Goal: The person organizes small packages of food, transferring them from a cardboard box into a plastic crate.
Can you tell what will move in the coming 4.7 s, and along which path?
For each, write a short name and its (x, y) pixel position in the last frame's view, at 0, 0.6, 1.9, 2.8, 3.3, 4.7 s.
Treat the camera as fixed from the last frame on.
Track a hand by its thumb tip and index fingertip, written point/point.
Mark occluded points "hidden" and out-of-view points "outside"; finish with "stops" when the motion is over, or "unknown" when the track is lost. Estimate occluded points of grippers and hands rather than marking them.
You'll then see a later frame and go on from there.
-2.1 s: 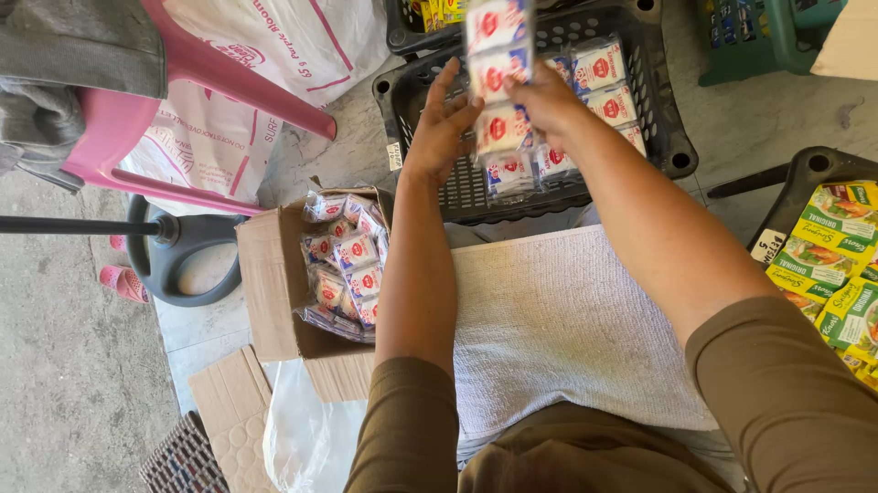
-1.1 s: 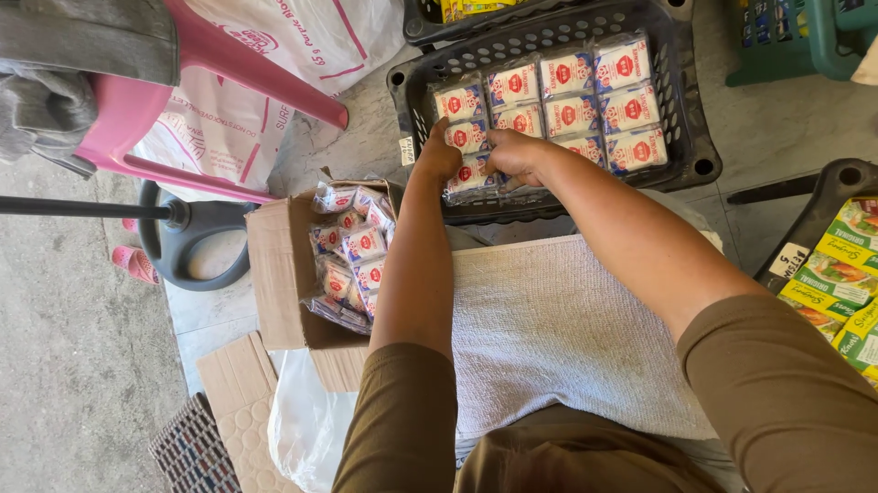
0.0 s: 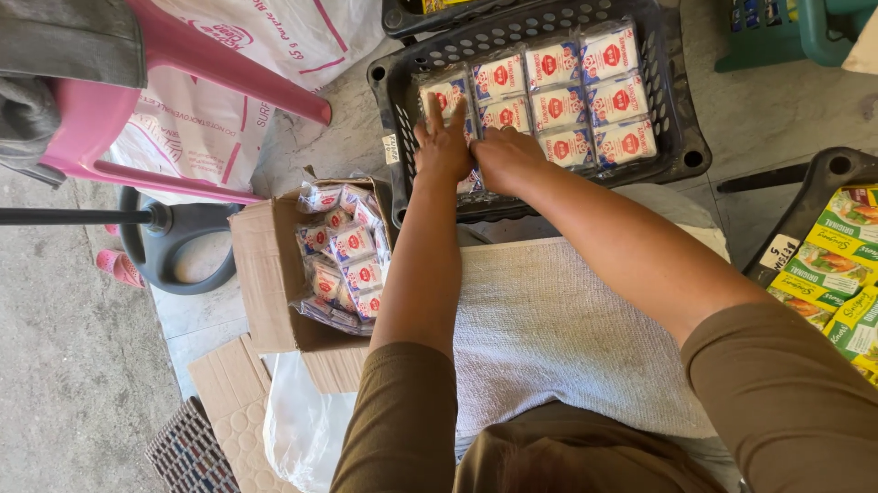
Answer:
bundle of white sachet strips with red logos: (361, 271) (361, 271) (361, 271) (361, 269) (334, 299) (515, 27)
left hand: (466, 148)/(456, 91) (469, 157)/(472, 104) (343, 267)/(337, 259) (392, 272)/(395, 281) (302, 312)/(316, 318) (421, 121)/(405, 105)
right hand: (494, 169)/(480, 159) (499, 196)/(490, 170) (323, 260)/(328, 250) (367, 261)/(363, 259) (377, 307)/(337, 253) outside

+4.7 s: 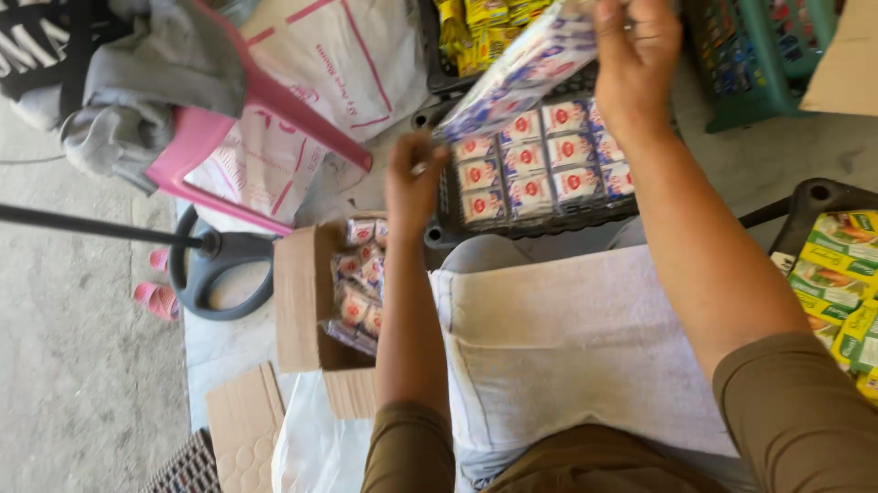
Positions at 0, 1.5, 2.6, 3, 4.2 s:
bundle of white sachet strips with red logos: (521, 71) (513, 63) (540, 99) (576, 94) (603, 114)
left hand: (442, 150)/(428, 138) (482, 71)/(489, 70) (518, 66)/(525, 61) (571, 108)/(563, 94) (593, 135)/(560, 99)
right hand: (596, 6)/(588, 12) (572, 43)/(524, 104) (544, 63)/(540, 58) (585, 47)/(587, 36) (610, 74)/(616, 75)

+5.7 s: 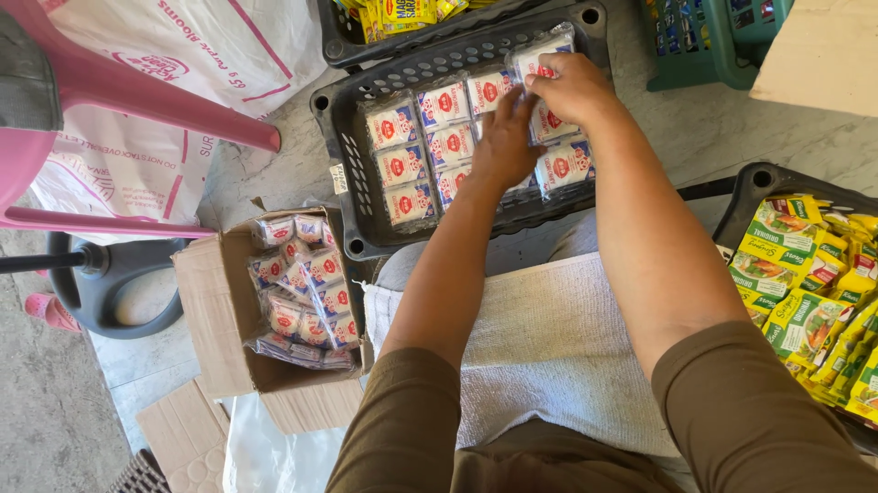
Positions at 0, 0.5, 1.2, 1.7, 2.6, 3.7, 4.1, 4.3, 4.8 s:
bundle of white sachet strips with red logos: (556, 116) (557, 113) (544, 123) (549, 125) (551, 122) (550, 122) (553, 114) (552, 118) (546, 134)
left hand: (543, 154)/(535, 89) (548, 176)/(561, 108) (480, 132)/(483, 90) (404, 173)/(400, 143) (527, 176)/(521, 124) (551, 159)/(533, 105) (570, 179)/(575, 142) (573, 180)/(577, 146) (519, 143)/(527, 113)
right hand: (528, 79)/(543, 59) (534, 71)/(554, 55) (520, 78)/(535, 60) (516, 83)/(533, 58) (520, 77)/(535, 56) (524, 78)/(536, 56) (513, 102)/(525, 63) (514, 104)/(528, 63) (537, 59)/(541, 22)

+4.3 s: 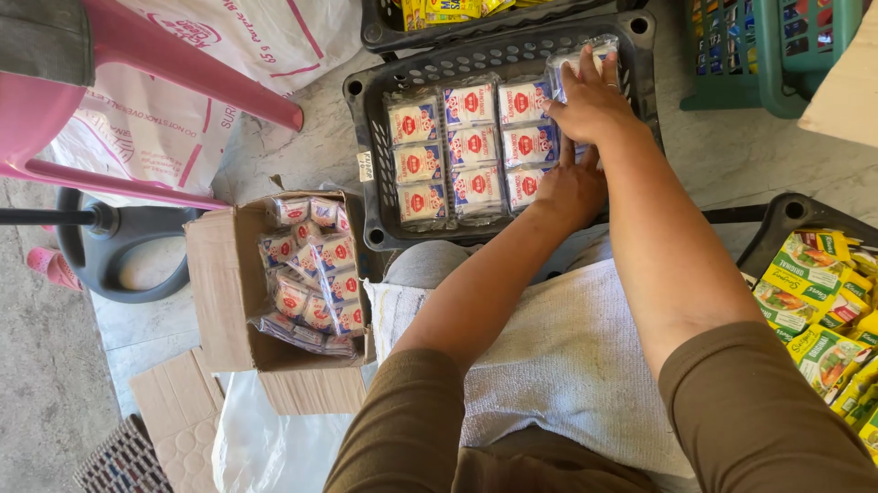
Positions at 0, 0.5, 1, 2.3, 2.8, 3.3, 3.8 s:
bundle of white sachet strips with red logos: (586, 123) (572, 139) stops
bundle of white sachet strips with red logos: (342, 285) (342, 285) (342, 285) (289, 306) (264, 338) (187, 323) (456, 130)
left hand: (603, 190)/(610, 155) (554, 149)/(564, 118) (403, 328)/(395, 319) (296, 337)/(268, 330) (223, 357)/(222, 360) (93, 373)/(107, 371) (367, 71)/(356, 45)
right hand: (548, 106)/(567, 64) (581, 62)/(589, 24) (671, 290)/(693, 280) (314, 311)/(282, 302) (287, 360)/(270, 329) (228, 343)/(211, 306) (439, 145)/(446, 86)

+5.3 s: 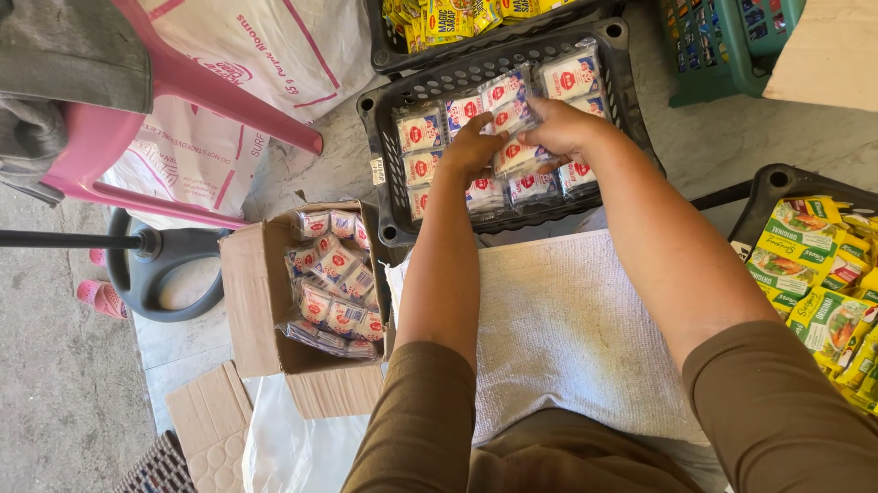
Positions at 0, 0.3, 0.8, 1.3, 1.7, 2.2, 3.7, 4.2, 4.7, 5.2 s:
bundle of white sachet strips with red logos: (340, 314) (340, 314) (340, 314) (340, 314) (340, 314) (340, 314) (340, 314) (340, 314) (347, 322) (321, 299)
left hand: (509, 133)/(496, 116) (514, 152)/(497, 121) (521, 172)/(502, 122) (523, 175)/(505, 120) (523, 175)/(506, 118) (518, 173)/(504, 117) (393, 134)/(382, 118) (376, 338)/(371, 325) (335, 324)/(311, 344) (302, 316)/(305, 312)
right hand: (517, 137)/(526, 98) (526, 156)/(530, 117) (552, 157)/(553, 127) (556, 147)/(564, 112) (545, 165)/(534, 120) (533, 185)/(521, 127) (468, 155)/(457, 135) (294, 347)/(279, 336) (354, 340)/(346, 334) (335, 338)/(324, 327)

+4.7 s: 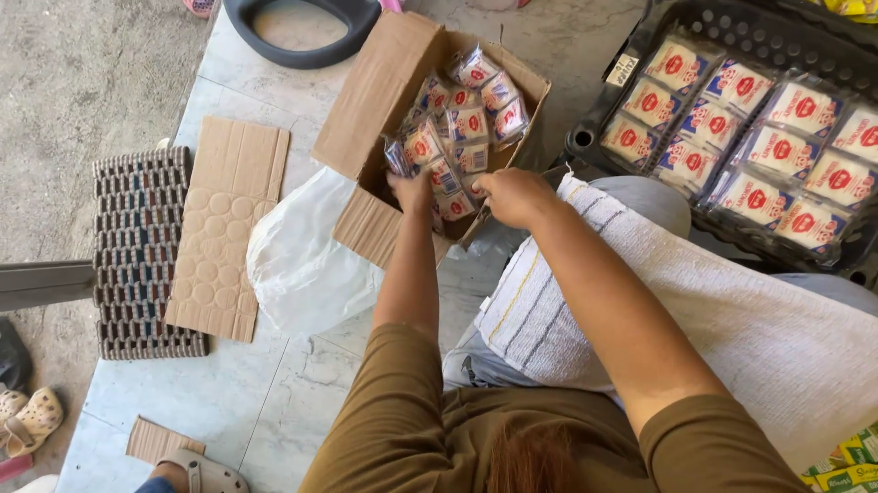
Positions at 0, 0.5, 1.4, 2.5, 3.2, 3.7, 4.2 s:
bundle of white sachet strips with red logos: (438, 175) (443, 135) (862, 33) (809, 43) (722, 81) (716, 88) (715, 92)
left hand: (429, 169)/(386, 170) (424, 137)/(422, 135) (871, 64)/outside (854, 35)/(851, 9) (768, 61)/(757, 29) (746, 71)/(736, 38) (733, 87)/(719, 36)
right hand: (485, 200)/(476, 189) (479, 184)/(470, 166) (867, 77)/outside (872, 90)/outside (785, 101)/(784, 76) (779, 105)/(784, 83) (775, 106)/(771, 86)

